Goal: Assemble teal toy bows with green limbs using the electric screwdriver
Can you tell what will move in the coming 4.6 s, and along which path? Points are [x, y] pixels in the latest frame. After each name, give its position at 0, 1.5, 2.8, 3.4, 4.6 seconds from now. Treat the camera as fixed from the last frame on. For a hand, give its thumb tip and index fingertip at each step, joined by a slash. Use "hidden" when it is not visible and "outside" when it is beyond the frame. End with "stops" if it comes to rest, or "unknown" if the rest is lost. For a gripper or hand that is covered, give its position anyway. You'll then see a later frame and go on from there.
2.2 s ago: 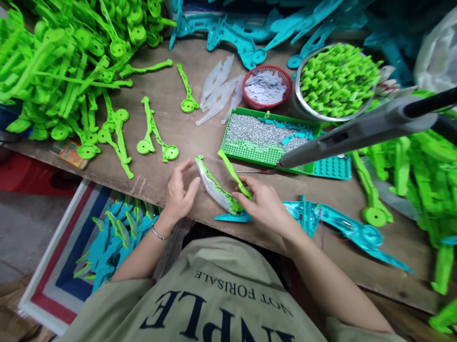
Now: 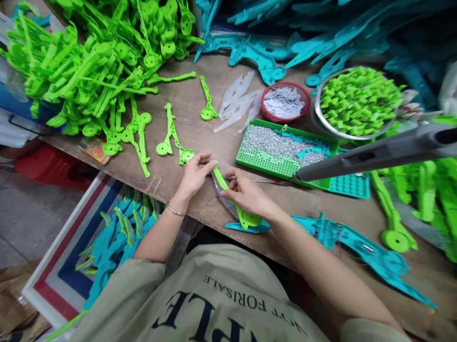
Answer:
green limb cover half: [227, 190] [227, 192] [229, 195] [234, 199] [232, 201]
green limb half with translucent blade: [224, 198] [220, 194] [221, 196] [226, 201] [228, 207]
left hand: [218, 163]/[213, 156] [248, 210]/[238, 201] [250, 209]/[240, 204] [258, 221]/[237, 201] [225, 172]/[219, 178]
right hand: [222, 193]/[223, 179] [222, 192]/[217, 192] [250, 217]/[245, 215] [250, 220]/[247, 218] [246, 218]/[246, 217]

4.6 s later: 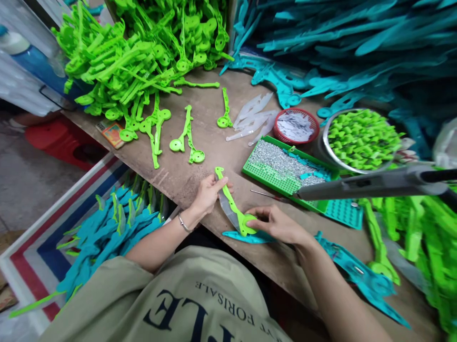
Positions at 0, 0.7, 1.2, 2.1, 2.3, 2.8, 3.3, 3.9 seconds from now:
green limb cover half: [233, 204] [257, 198] [271, 193] [257, 197] [247, 204] [241, 196] stops
green limb half with translucent blade: [228, 210] [251, 202] [268, 199] [253, 201] [242, 210] [237, 201] [238, 204] [241, 202]
teal toy bow body: [321, 246] [304, 238] [331, 246] [315, 241] [312, 245] [335, 243] [311, 229] [311, 229]
gray electric screwdriver: [368, 185] [368, 185] [368, 185] [368, 185] [368, 185] [368, 185] [368, 185] [362, 159]
left hand: [232, 176]/[224, 181] [232, 160]/[236, 162] [236, 157]/[237, 162] [229, 161]/[231, 166] [245, 185]/[238, 187] [250, 200]/[238, 191] [245, 185]/[235, 178] [237, 195]/[238, 176]
right hand: [243, 223]/[243, 223] [274, 216]/[261, 216] [292, 215]/[284, 221] [280, 213]/[267, 215] [265, 223]/[255, 222] [256, 217]/[249, 213] [293, 200]/[309, 209] [301, 153]/[310, 148]

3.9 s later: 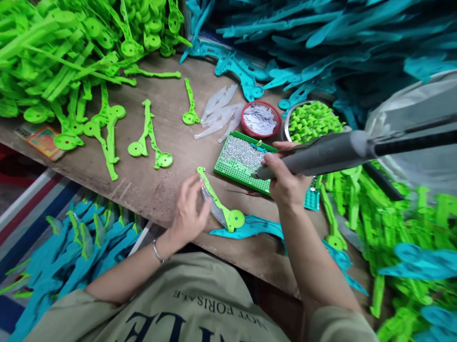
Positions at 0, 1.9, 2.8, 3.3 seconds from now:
green limb half with translucent blade: [215, 209] [211, 205] [211, 203] [209, 201]
gray electric screwdriver: [318, 157] hidden [280, 143] [227, 148]
left hand: [210, 201]/[209, 181] [234, 234]/[241, 226] stops

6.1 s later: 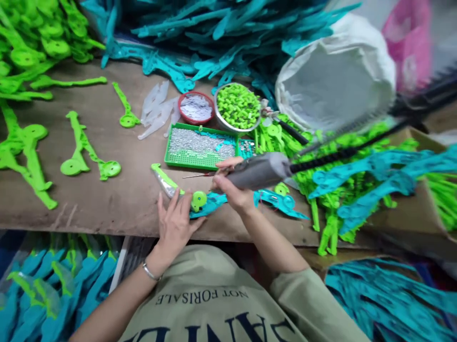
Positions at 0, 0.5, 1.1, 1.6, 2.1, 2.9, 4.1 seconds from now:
green limb cover half: [176, 187] [164, 178] [138, 182] stops
green limb half with translucent blade: [169, 190] [158, 186] [127, 188] stops
teal toy bow body: [253, 198] [249, 196] [217, 201] [234, 198] [222, 201] [208, 199] [207, 199]
gray electric screwdriver: [256, 173] [237, 131] stops
green limb half with round pivot: hidden hidden hidden hidden hidden [305, 157] [275, 203]
left hand: [204, 212]/[195, 190] [194, 204]/[201, 187] [160, 211]/[167, 189] [217, 207]/[230, 194] [212, 211]/[223, 200] [228, 214]/[238, 204] [239, 217]/[250, 201]
right hand: [212, 178]/[214, 167] [257, 181]/[252, 169] [280, 186]/[276, 178] [271, 168]/[268, 163] [251, 149]/[250, 139] [292, 148]/[298, 151] [277, 198]/[275, 197]

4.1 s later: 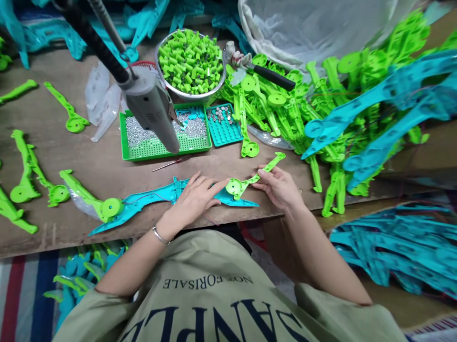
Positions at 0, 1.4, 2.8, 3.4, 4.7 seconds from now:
teal toy bow body: [176, 193] [169, 193] [174, 194] [174, 194] [155, 194]
green limb half with round pivot: [253, 179] [246, 181] [248, 175] [256, 172] [241, 186]
left hand: [220, 201]/[228, 182] [207, 198]/[212, 176] [238, 206]/[242, 204] [249, 186]/[243, 189] [235, 226]/[231, 200]
right hand: [257, 171]/[260, 169] [239, 226]/[236, 229] [246, 179]/[237, 179] [257, 201]/[254, 199] [231, 192]/[224, 180]

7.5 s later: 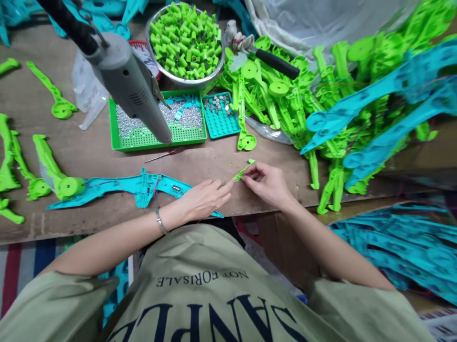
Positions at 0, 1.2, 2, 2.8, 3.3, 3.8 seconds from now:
right hand: [243, 177]/[243, 177] [241, 174]/[245, 168] [247, 175]/[240, 164] [246, 174]/[250, 162] [244, 177]/[247, 169] [251, 181]/[246, 169]

